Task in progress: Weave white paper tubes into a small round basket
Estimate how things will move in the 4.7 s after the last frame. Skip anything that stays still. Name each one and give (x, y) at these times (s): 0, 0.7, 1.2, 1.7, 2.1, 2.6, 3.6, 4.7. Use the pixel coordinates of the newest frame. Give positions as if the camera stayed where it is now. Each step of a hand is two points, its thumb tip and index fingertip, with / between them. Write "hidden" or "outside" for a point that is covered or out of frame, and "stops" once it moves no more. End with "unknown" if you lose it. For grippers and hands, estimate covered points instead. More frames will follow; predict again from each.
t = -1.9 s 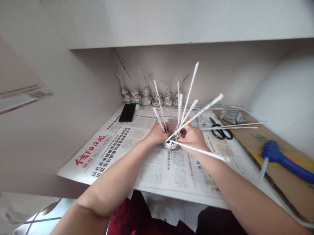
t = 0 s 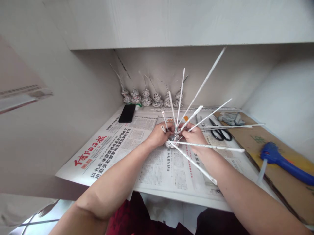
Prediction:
left hand: (171, 133)/(173, 133) (170, 131)/(173, 131) (170, 131)/(175, 133) (171, 132)/(174, 131) (173, 132)/(172, 126) (172, 132)/(174, 130) stops
right hand: (178, 130)/(178, 127) (177, 133)/(177, 129) (178, 134)/(176, 128) (176, 134)/(176, 128) (176, 134)/(176, 128) (174, 135)/(174, 132) (176, 133)/(175, 132) (177, 132)/(177, 130)

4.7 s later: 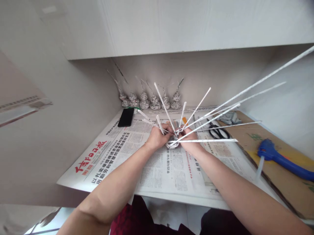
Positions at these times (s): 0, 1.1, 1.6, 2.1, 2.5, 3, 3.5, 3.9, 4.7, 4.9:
left hand: (172, 134)/(172, 134) (170, 133)/(172, 133) (169, 133)/(171, 134) (168, 133)/(172, 133) (167, 134)/(174, 129) (167, 133)/(171, 125) (168, 133)/(168, 131) (170, 133)/(169, 130) (166, 129)/(168, 128) (166, 128)/(166, 129)

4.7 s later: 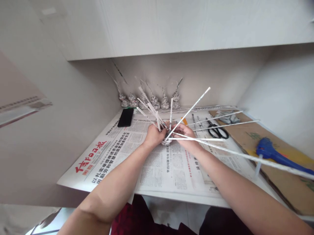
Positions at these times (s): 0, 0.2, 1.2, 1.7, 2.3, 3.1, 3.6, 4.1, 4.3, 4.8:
right hand: (170, 133)/(172, 129) (171, 131)/(171, 130) (174, 131)/(174, 129) (173, 131)/(173, 129) (176, 129)/(174, 135) (178, 131)/(179, 132) (179, 129)/(177, 125) (178, 132)/(175, 130) stops

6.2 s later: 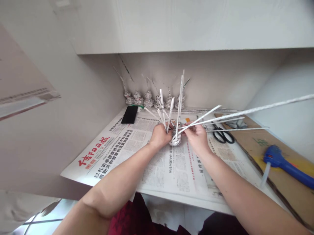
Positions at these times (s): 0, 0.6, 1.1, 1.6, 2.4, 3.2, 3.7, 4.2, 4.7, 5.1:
left hand: (171, 131)/(174, 129) (169, 130)/(171, 128) (169, 130)/(173, 129) (171, 132)/(175, 131) (173, 141)/(178, 134) (176, 135)/(178, 136) (175, 135)/(173, 134) (174, 135)/(175, 131) (174, 137)/(177, 134) (173, 136)/(176, 134)
right hand: (182, 125)/(186, 125) (180, 129)/(179, 122) (182, 131)/(184, 136) (182, 134)/(179, 133) (184, 134)/(180, 133) (184, 135)/(178, 132) (183, 136)/(178, 134) (181, 136)/(176, 132) (179, 135)/(177, 133) (182, 135)/(179, 134)

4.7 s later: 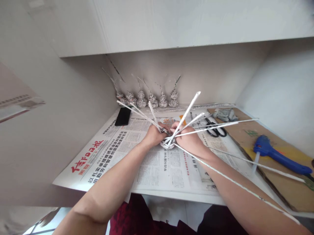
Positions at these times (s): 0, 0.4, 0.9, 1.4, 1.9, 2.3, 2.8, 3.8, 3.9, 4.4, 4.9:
left hand: (167, 135)/(170, 132) (166, 134)/(170, 132) (164, 133)/(166, 131) (165, 132)/(167, 128) (167, 133)/(169, 125) (167, 132)/(170, 129) stops
right hand: (172, 132)/(170, 130) (176, 133)/(173, 131) (175, 133)/(171, 130) (173, 134)/(170, 132) (163, 135)/(166, 132) (170, 128)/(175, 128) (174, 127)/(177, 124) (172, 126)/(175, 127) (172, 126)/(175, 126) stops

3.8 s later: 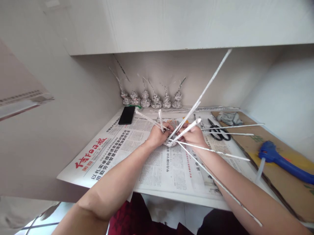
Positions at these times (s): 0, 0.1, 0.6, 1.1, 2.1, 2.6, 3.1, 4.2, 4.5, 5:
woven paper tube basket: (171, 138) (171, 138) (170, 138) (170, 139) (168, 137) (167, 136) (165, 132) (169, 136) stops
left hand: (169, 131)/(173, 132) (170, 132)/(174, 133) (170, 133)/(173, 133) (172, 132)/(173, 132) (167, 130)/(169, 129) (167, 129)/(168, 129) (163, 125)/(165, 124) (169, 131)/(171, 130) stops
right hand: (176, 128)/(179, 128) (176, 127)/(179, 128) (176, 128)/(178, 127) (176, 128)/(177, 127) (172, 135)/(172, 130) (172, 131)/(173, 132) (170, 134)/(174, 137) (173, 134)/(169, 130) (177, 130)/(175, 127) (177, 132)/(178, 135)

